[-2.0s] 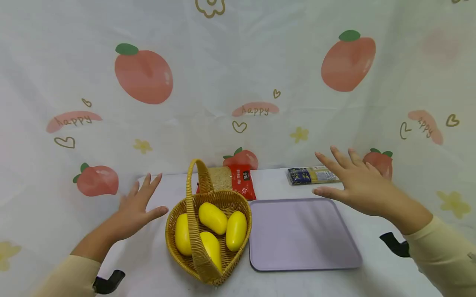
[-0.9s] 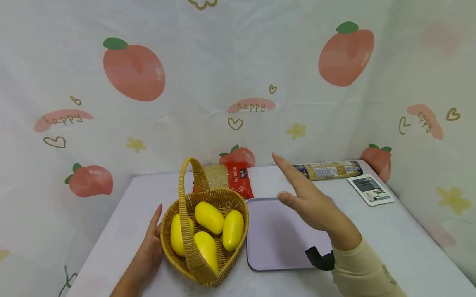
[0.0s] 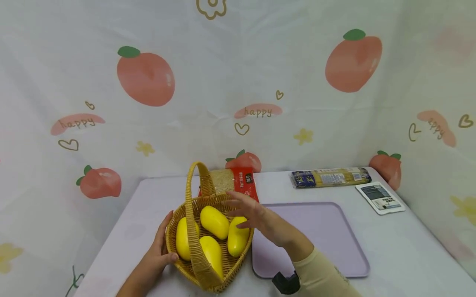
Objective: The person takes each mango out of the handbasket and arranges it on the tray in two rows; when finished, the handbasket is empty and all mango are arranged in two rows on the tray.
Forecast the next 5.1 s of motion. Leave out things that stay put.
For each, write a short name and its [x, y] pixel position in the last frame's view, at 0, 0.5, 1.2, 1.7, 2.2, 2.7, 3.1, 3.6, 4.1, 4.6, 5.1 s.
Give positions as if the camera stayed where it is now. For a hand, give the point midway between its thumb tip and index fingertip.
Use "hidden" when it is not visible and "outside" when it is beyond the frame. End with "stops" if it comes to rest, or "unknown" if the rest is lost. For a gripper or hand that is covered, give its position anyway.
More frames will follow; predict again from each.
yellow mango: [211, 255] [211, 255] [211, 255] [210, 249] [206, 252] [208, 244] [211, 240] [224, 223] [248, 213] [269, 200] [280, 202]
right hand: [236, 198] [220, 209] [210, 217] [199, 248] [195, 257] [197, 248] [201, 241] [217, 221] [243, 211] [267, 198] [276, 199]

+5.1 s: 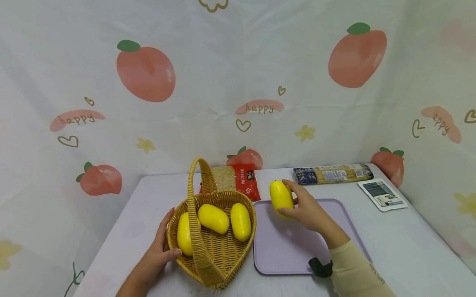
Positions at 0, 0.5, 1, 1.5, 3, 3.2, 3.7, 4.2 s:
yellow mango: [282, 200] [289, 209] stops
right hand: [279, 196] [285, 205] [285, 205] [284, 204] [293, 178] [293, 175] [287, 175] [272, 184]

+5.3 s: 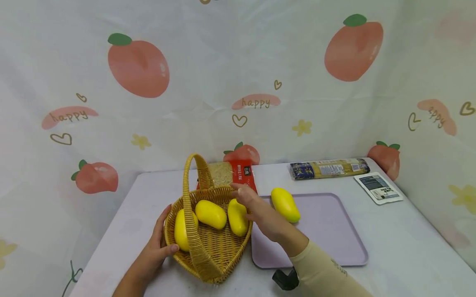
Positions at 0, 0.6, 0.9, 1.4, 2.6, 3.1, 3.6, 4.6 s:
yellow mango: [237, 217] [226, 224] [223, 225] [221, 221] [258, 204] [287, 197] [309, 186] [316, 201]
right hand: [232, 189] [216, 213] [216, 226] [215, 223] [255, 201] [286, 192] [309, 182] [316, 198]

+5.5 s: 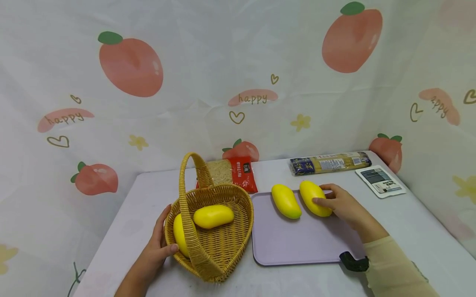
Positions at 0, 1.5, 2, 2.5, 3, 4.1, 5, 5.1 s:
right hand: [317, 193] [333, 164] [334, 162] [287, 185] [247, 191] [199, 212] [203, 216] [202, 214]

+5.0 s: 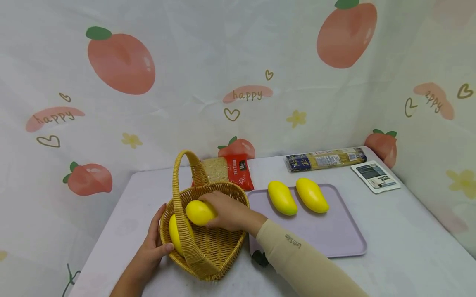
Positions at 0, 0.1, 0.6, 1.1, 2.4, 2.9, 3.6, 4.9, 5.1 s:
yellow mango: [202, 212] [201, 210] [210, 205] [231, 205] [286, 233] [288, 235] stops
right hand: [198, 215] [198, 213] [205, 207] [226, 204] [283, 232] [285, 230] stops

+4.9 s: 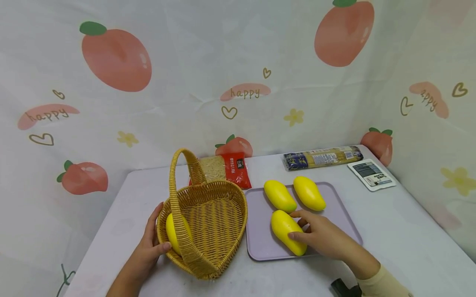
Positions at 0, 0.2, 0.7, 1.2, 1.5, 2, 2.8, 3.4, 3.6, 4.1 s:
right hand: [286, 228] [286, 228] [293, 215] [310, 187] [304, 183] [276, 187] [219, 196] [185, 202] [178, 207] [172, 225]

